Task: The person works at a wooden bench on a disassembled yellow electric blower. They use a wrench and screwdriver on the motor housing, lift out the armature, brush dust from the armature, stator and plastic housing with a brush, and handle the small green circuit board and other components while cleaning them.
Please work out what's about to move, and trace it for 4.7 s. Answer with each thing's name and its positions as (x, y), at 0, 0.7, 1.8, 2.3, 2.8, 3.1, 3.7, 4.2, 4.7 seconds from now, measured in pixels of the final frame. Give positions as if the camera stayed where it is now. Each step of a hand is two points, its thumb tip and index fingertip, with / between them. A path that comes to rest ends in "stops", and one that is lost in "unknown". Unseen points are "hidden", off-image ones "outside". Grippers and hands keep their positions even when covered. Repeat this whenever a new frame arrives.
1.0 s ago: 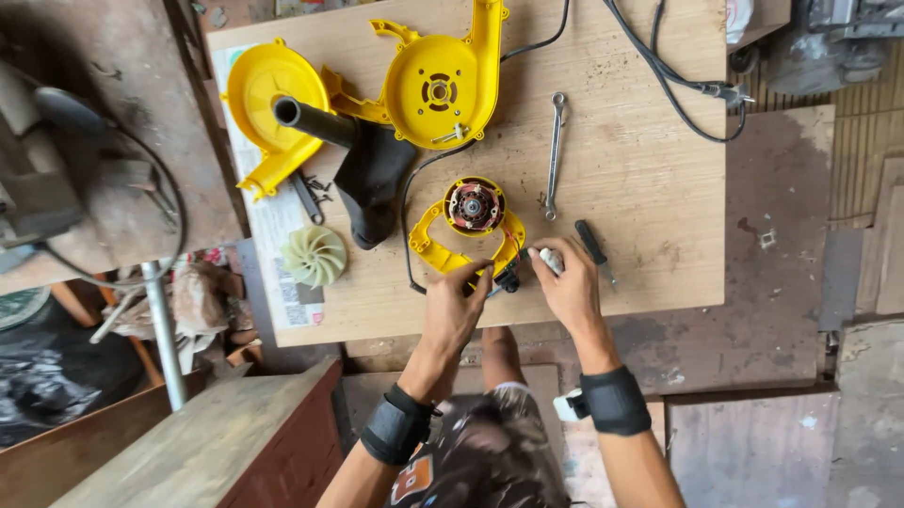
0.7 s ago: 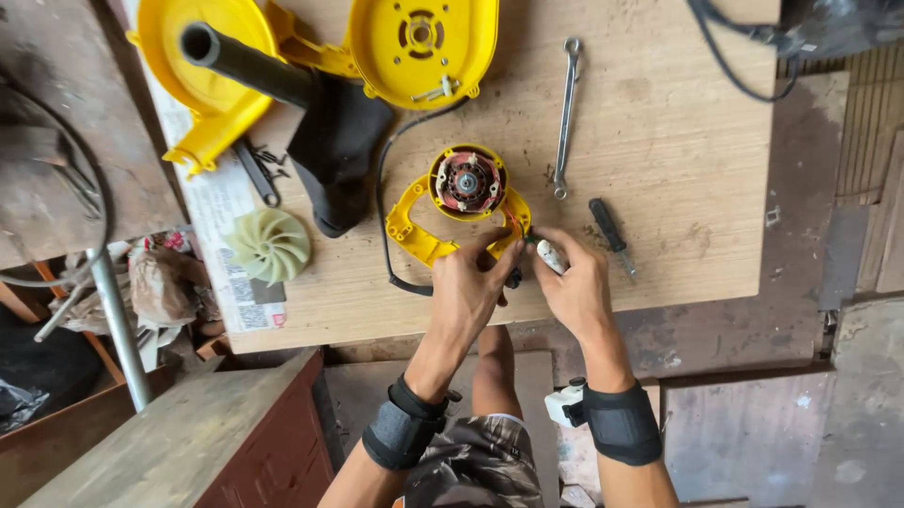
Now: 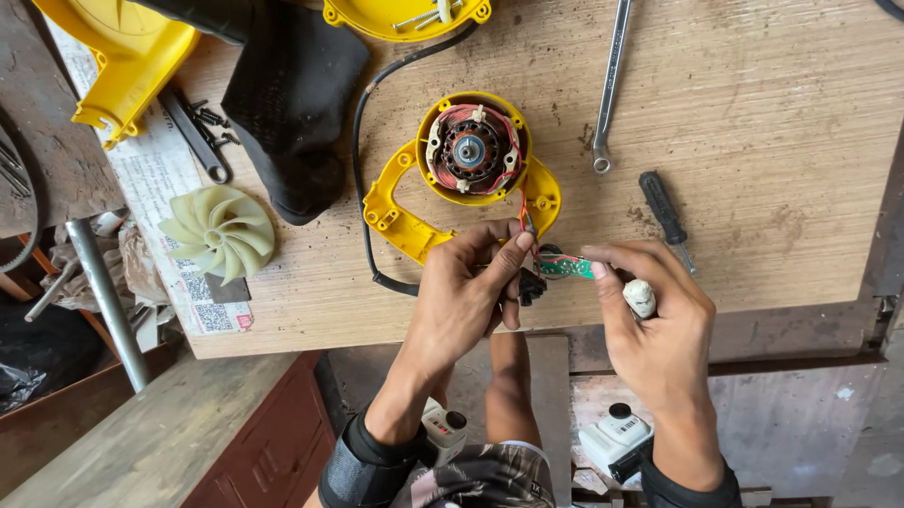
white-handled brush: (638, 296) (649, 297) (645, 309) (645, 312) (692, 317) (676, 317) (587, 305) (590, 314) (606, 316)
green circuit board with black switch: (554, 271) (552, 276) (539, 299) (521, 290) (524, 280) (524, 278) (517, 278) (512, 282) (524, 281)
left hand: (525, 241)/(535, 240) (511, 321)/(502, 292) (538, 324)/(515, 275) (526, 314)/(508, 288) (523, 307)/(515, 287) (508, 295)/(505, 301) (484, 284)/(510, 308) (474, 280)/(498, 273) (517, 324)/(495, 281)
right hand: (595, 264)/(594, 247) (598, 264)/(600, 247) (590, 274)/(598, 259) (598, 278)/(587, 260) (754, 352)/(697, 299) (661, 316)/(695, 302) (549, 282)/(562, 238) (537, 286)/(553, 246) (565, 286)/(572, 254)

